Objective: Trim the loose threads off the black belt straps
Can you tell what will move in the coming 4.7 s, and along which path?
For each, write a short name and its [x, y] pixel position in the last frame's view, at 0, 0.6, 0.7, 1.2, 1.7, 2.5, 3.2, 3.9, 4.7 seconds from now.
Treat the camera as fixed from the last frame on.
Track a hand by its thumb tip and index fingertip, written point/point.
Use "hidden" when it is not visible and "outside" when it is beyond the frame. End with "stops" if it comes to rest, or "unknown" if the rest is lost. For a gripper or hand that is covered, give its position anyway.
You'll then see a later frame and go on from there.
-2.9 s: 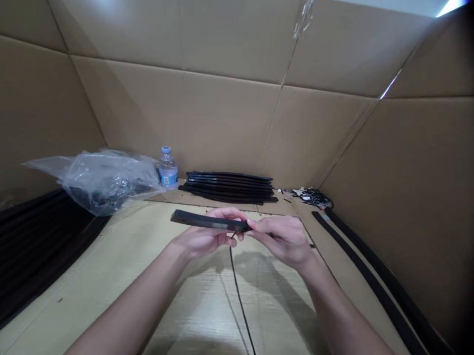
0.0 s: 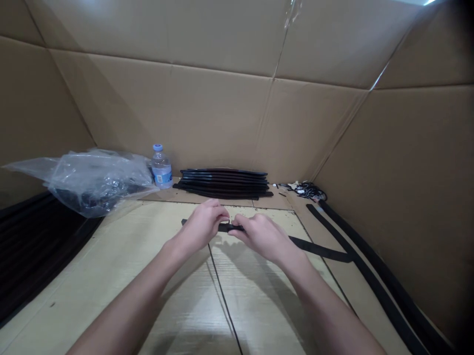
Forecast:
black curved strap: [237, 228] [233, 223] [239, 222] [245, 211] [251, 210] [252, 216] [258, 229] [262, 234] [264, 232]
thin dark cord: [221, 291] [207, 280] [199, 277] [222, 277] [250, 273] [242, 275] [229, 280] [235, 283] [240, 285]
left hand: [227, 215]/[230, 221] [212, 207]/[212, 210] [203, 203]/[203, 204] [240, 234]/[246, 229] [242, 214]/[251, 212] [241, 211]/[245, 206] [237, 212]/[240, 209] [239, 211]/[239, 210] [243, 215]/[244, 214]
right hand: [233, 233]/[235, 226] [237, 228]/[236, 228] [242, 226]/[240, 225] [248, 219]/[247, 217] [252, 216]/[253, 214] [248, 216]/[246, 200] [243, 229]/[242, 199] [247, 234]/[245, 207] [249, 232]/[251, 210]

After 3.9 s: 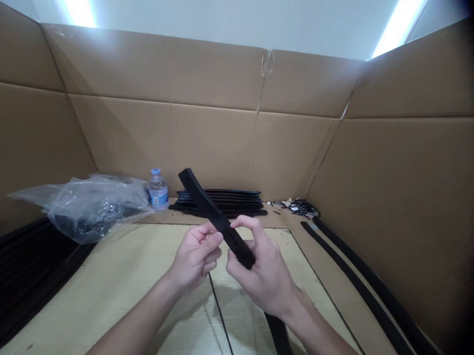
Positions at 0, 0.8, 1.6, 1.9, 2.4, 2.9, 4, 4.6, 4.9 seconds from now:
black curved strap: [246, 255] [249, 254] [238, 249] [241, 240] [247, 252] [241, 269] [230, 305] [221, 294] [219, 287]
thin dark cord: [219, 309] [224, 311] [224, 309] [222, 309] [221, 310] [217, 312] [205, 336] [204, 337] [196, 331]
left hand: [224, 234]/[226, 232] [228, 237]/[231, 236] [227, 233]/[225, 240] [226, 230]/[221, 241] [215, 218]/[219, 231] [227, 237]/[224, 237] [216, 265]/[210, 274] [213, 276]/[210, 275] [205, 267]/[202, 270]
right hand: [232, 256]/[229, 229] [235, 254]/[236, 233] [232, 234]/[235, 239] [232, 233]/[235, 239] [236, 226]/[232, 231] [223, 249]/[223, 251] [221, 273]/[215, 289] [221, 291]/[216, 304] [229, 282]/[210, 311]

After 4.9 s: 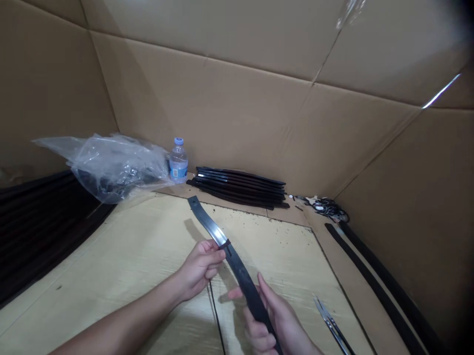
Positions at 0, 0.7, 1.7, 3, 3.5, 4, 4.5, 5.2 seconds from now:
black curved strap: [242, 276] [243, 277] [240, 280] [244, 284] [239, 289] [241, 285] [240, 284] [244, 284]
thin dark cord: [216, 316] [217, 318] [220, 322] stops
left hand: [228, 252]/[222, 254] [231, 259]/[221, 253] [232, 258]/[219, 256] [234, 260]/[223, 259] [236, 274]/[234, 267] [235, 267]/[222, 264] [236, 268]/[233, 263] [234, 260]/[223, 262]
right hand: [256, 275]/[231, 298] [250, 284]/[244, 304] [246, 287]/[249, 300] [249, 299]/[241, 284] [237, 326]/[242, 316] [249, 283]/[248, 301] [243, 295]/[243, 305] [252, 290]/[251, 295]

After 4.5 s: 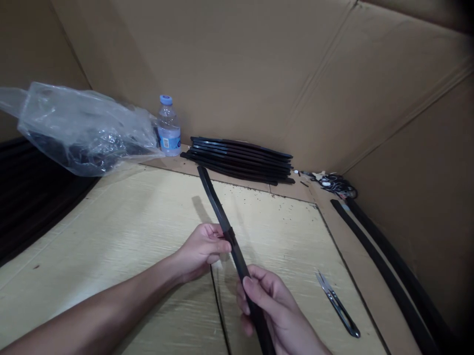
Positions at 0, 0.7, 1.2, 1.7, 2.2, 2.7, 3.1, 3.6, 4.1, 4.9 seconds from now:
black curved strap: [241, 264] [245, 265] [238, 272] [243, 269] [245, 267] [253, 281] [255, 281] [256, 278] [249, 275] [244, 273]
thin dark cord: [218, 306] [219, 307] [220, 312] [223, 313] [224, 314] [231, 328] [235, 328] [237, 328] [228, 327] [222, 326]
left hand: [236, 249]/[233, 242] [234, 239]/[221, 241] [236, 268]/[234, 252] [239, 258]/[226, 253] [243, 261]/[239, 249] [255, 291]/[258, 292] [257, 292]/[259, 282] [253, 271]/[243, 275] [240, 261]/[228, 262] [236, 260]/[232, 258]
right hand: [244, 278]/[243, 286] [255, 272]/[253, 276] [241, 303]/[238, 293] [251, 271]/[255, 289] [248, 276]/[243, 280] [259, 264]/[247, 284] [259, 261]/[250, 285] [261, 258]/[249, 272] [257, 270]/[240, 282] [248, 286]/[247, 296]

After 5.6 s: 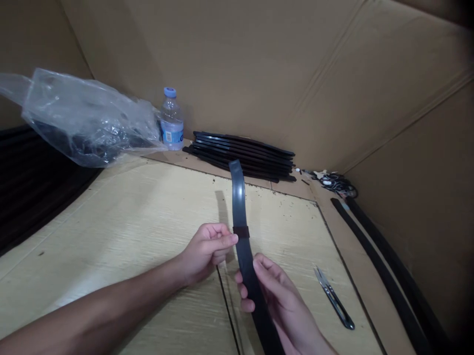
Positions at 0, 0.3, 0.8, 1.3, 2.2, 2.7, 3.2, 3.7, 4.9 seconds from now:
black curved strap: [246, 262] [247, 261] [248, 266] [249, 262] [250, 272] stops
thin dark cord: [227, 307] [226, 307] [227, 309] [228, 308] [229, 316] [230, 320] [231, 321] stops
left hand: [239, 237]/[225, 245] [242, 239]/[230, 244] [245, 261]/[245, 255] [245, 255]/[230, 249] [250, 289]/[252, 275] [252, 289]/[250, 278] [250, 279]/[251, 273] [251, 277]/[249, 274] [253, 275]/[256, 272]
right hand: [253, 261]/[249, 266] [250, 265]/[240, 256] [243, 279]/[250, 283] [259, 261]/[261, 275] [241, 311]/[249, 298] [251, 263]/[249, 293] [258, 258]/[241, 276] [259, 258]/[241, 275] [259, 260]/[253, 274]

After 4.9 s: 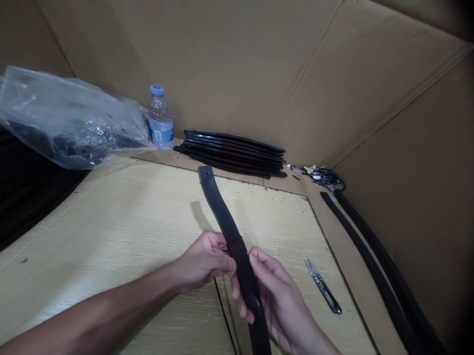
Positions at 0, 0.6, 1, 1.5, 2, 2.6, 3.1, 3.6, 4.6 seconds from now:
left hand: [242, 269]/[246, 266] [243, 271]/[244, 262] [237, 250]/[226, 252] [236, 261]/[229, 254] [237, 256]/[226, 258] [240, 247]/[225, 255] [239, 247]/[227, 247] [240, 250]/[228, 255] [237, 239]/[233, 252]
right hand: [248, 254]/[243, 268] [248, 249]/[243, 270] [251, 263]/[253, 270] [237, 281]/[241, 275] [236, 272]/[244, 282] [251, 246]/[241, 266] [239, 264]/[234, 256] [240, 258]/[242, 268] [249, 246]/[245, 261]

